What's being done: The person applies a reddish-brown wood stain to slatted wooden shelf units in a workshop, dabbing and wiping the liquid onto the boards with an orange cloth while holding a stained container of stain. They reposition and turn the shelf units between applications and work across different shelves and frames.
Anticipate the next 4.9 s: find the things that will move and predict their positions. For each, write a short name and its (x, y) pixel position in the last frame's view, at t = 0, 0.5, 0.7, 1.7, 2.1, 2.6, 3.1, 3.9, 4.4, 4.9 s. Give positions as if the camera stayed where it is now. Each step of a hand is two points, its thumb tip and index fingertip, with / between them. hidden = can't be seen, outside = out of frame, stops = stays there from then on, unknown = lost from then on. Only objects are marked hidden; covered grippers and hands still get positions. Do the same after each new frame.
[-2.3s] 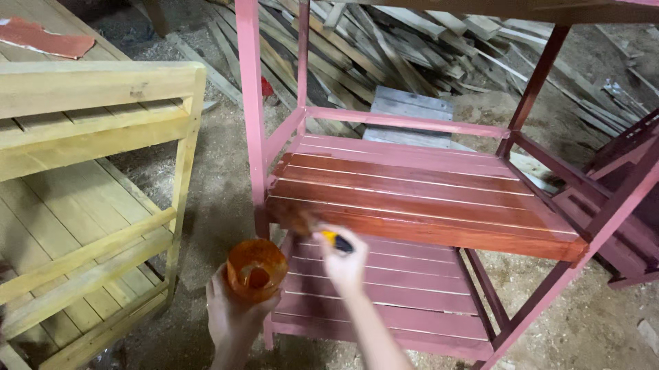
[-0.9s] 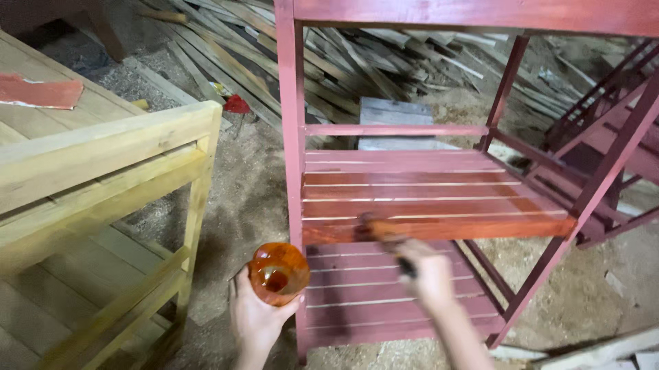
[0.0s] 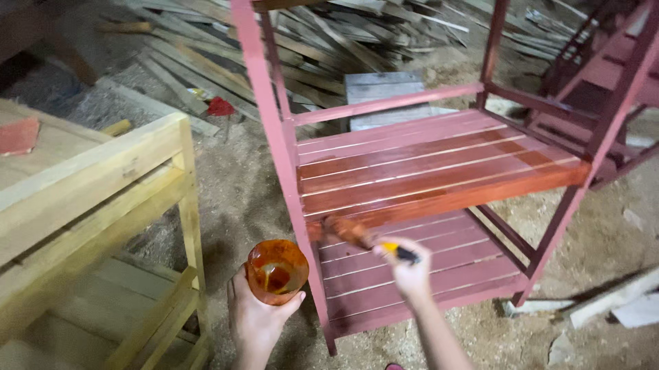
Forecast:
orange-stained plastic cup: (277, 272) (287, 260) (296, 257) (407, 209) (388, 203) (431, 204) (466, 207) (431, 212) (362, 225) (296, 243)
cloth-wrapped brush with yellow and black handle: (371, 242) (356, 250) (366, 239) (495, 192) (483, 200) (498, 197) (547, 203) (535, 216) (432, 242) (319, 271)
left hand: (302, 294)/(251, 267) (317, 281)/(277, 246) (321, 281)/(279, 243) (432, 234)/(383, 196) (415, 223)/(358, 191) (455, 231)/(408, 191) (487, 235)/(445, 187) (450, 242)/(411, 191) (386, 255)/(347, 207) (327, 275)/(301, 234)
right hand: (378, 249)/(382, 241) (364, 260)/(367, 250) (377, 246)/(380, 238) (509, 204)/(496, 193) (503, 222)/(489, 210) (512, 221)/(504, 200) (546, 223)/(547, 202) (528, 220)/(542, 212) (427, 247)/(437, 239) (312, 275)/(318, 264)

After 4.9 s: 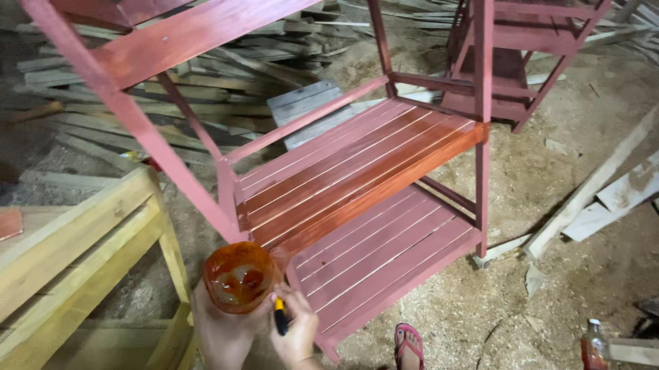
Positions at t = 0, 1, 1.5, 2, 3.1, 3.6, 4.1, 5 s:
orange-stained plastic cup: (239, 277) (263, 255) (389, 187) (439, 175) (465, 42) outside (452, 3) (437, 10)
cloth-wrapped brush with yellow and black handle: (279, 293) (358, 223) (469, 157) (510, 140) outside outside outside outside
left hand: (276, 296)/(242, 267) (299, 272)/(268, 244) (418, 204)/(390, 175) (461, 195)/(415, 156) (493, 62)/(444, 26) (489, 22)/outside (483, 25)/outside (467, 31)/(413, 0)
right hand: (274, 299)/(276, 287) (361, 226)/(363, 215) (473, 161)/(474, 152) (514, 142)/(516, 134) outside outside outside outside

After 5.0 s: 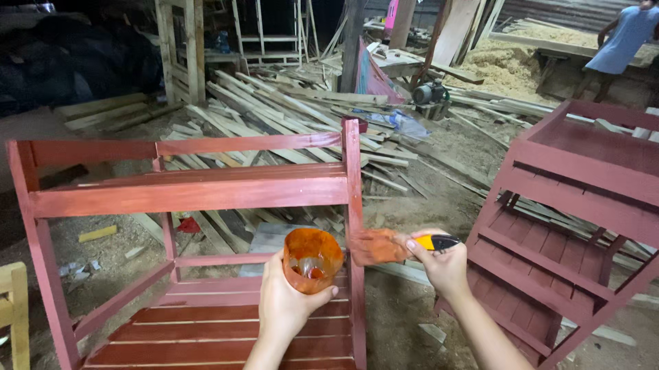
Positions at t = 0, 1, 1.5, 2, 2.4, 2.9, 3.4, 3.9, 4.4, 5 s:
orange-stained plastic cup: (312, 261) (316, 271) (318, 306) (326, 333) (327, 337) (341, 289) (331, 292) (315, 299) (313, 304) (309, 325)
cloth-wrapped brush with yellow and black handle: (403, 246) (399, 211) (410, 353) (392, 336) (358, 351) (415, 272) (411, 224) (403, 259) (400, 182) (402, 322)
left hand: (335, 292)/(294, 244) (340, 299)/(297, 254) (338, 337)/(298, 290) (333, 367)/(307, 305) outside/(307, 307) (360, 321)/(318, 280) (350, 324)/(312, 284) (335, 329)/(296, 286) (332, 333)/(291, 289) (330, 355)/(286, 315)
right hand: (409, 237)/(412, 233) (404, 210)/(408, 205) (411, 356)/(411, 349) (399, 338)/(400, 331) (357, 354)/(358, 345) (424, 274)/(428, 267) (414, 224)/(421, 218) (412, 260)/(419, 256) (409, 175)/(415, 172) (409, 322)/(412, 317)

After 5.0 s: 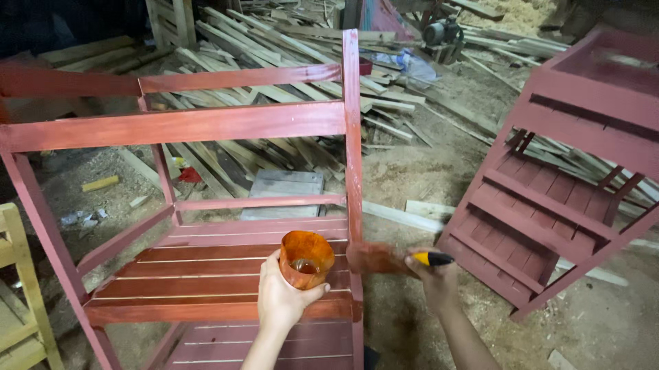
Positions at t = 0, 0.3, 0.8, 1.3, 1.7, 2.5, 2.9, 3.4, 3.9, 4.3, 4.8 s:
orange-stained plastic cup: (306, 260) (301, 272) (306, 308) (304, 344) (316, 350) (318, 356) (319, 360) outside outside outside outside
cloth-wrapped brush with yellow and black handle: (399, 259) (403, 235) (403, 293) (410, 262) (399, 315) (397, 298) (395, 331) (390, 342) outside (389, 293) (390, 348)
left hand: (327, 287)/(283, 251) (323, 299)/(281, 259) (325, 340)/(287, 287) outside/(291, 325) outside/(299, 335) outside/(302, 348) outside/(301, 354) outside/(300, 369) outside/(298, 366) outside/(297, 365) outside
right hand: (407, 258)/(410, 254) (410, 234)/(417, 234) (406, 296)/(412, 289) (420, 261)/(425, 255) (407, 320)/(411, 314) (406, 296)/(409, 291) (404, 331)/(407, 325) (394, 339)/(400, 333) outside/(392, 365) (393, 294)/(401, 288) (395, 350)/(400, 347)

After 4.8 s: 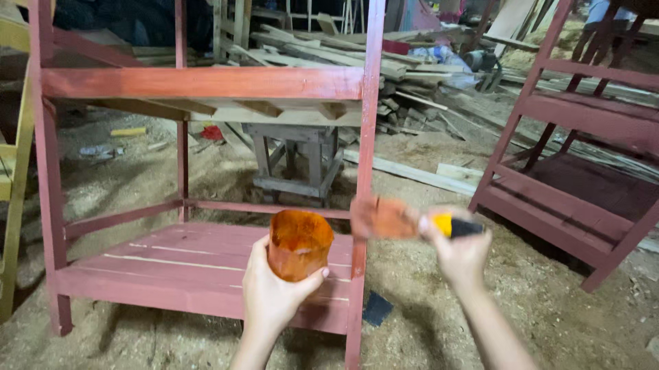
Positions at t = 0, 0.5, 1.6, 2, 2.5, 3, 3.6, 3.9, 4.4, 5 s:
orange-stained plastic cup: (299, 245) (299, 321) (294, 332) (297, 330) (291, 322) (303, 311) (311, 245) (312, 225) (313, 231) (314, 259)
cloth-wrapped brush with yellow and black handle: (414, 221) (401, 342) outside (383, 333) (387, 256) (416, 131) (395, 197) (417, 88) (459, 260) (334, 253)
left hand: (326, 268)/(280, 234) (327, 345)/(276, 311) (322, 356)/(272, 321) (324, 354)/(274, 321) (318, 344)/(270, 316) (330, 332)/(279, 297) (336, 268)/(288, 230) (334, 254)/(291, 209) (326, 266)/(298, 207) (310, 300)/(303, 224)
right hand: (422, 221)/(430, 220) (409, 344)/(414, 338) outside (390, 341)/(388, 334) (389, 255)/(395, 253) (422, 121)/(436, 120) (402, 189)/(410, 189) (422, 74)/(432, 74) (473, 256)/(482, 251) (329, 257)/(332, 249)

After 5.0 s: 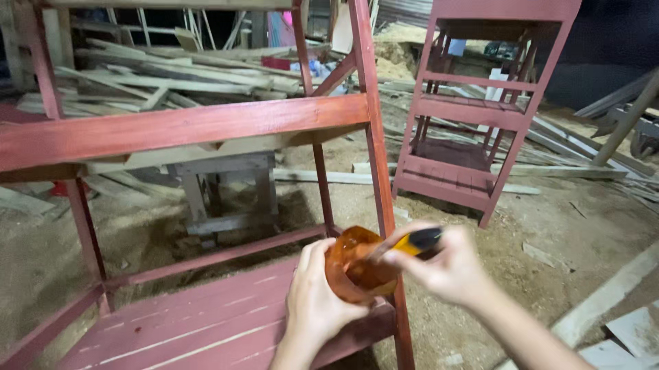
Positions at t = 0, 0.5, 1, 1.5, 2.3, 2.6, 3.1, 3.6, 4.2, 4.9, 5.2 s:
orange-stained plastic cup: (358, 266) (344, 226) (347, 206) (333, 216) (324, 225) (322, 225) (323, 225) (311, 235) (309, 250) (312, 248) (316, 247)
cloth-wrapped brush with yellow and black handle: (391, 251) (397, 226) (382, 144) (368, 163) (365, 146) (363, 143) (373, 147) (386, 223) (388, 262) (378, 189) (380, 193)
left hand: (370, 301)/(335, 241) (356, 258)/(324, 217) (362, 234)/(322, 198) (348, 243)/(309, 211) (339, 252)/(299, 218) (338, 252)/(299, 216) (340, 254)/(301, 215) (330, 262)/(288, 223) (329, 279)/(285, 237) stops
right hand: (389, 256)/(388, 248) (403, 236)/(398, 223) (379, 146)/(385, 132) (386, 183)/(383, 175) (390, 182)/(371, 176) (383, 181)/(364, 173) (393, 170)/(377, 167) (410, 259)/(400, 254) (409, 287)/(395, 282) (388, 203)/(382, 202) (391, 200)/(386, 200)

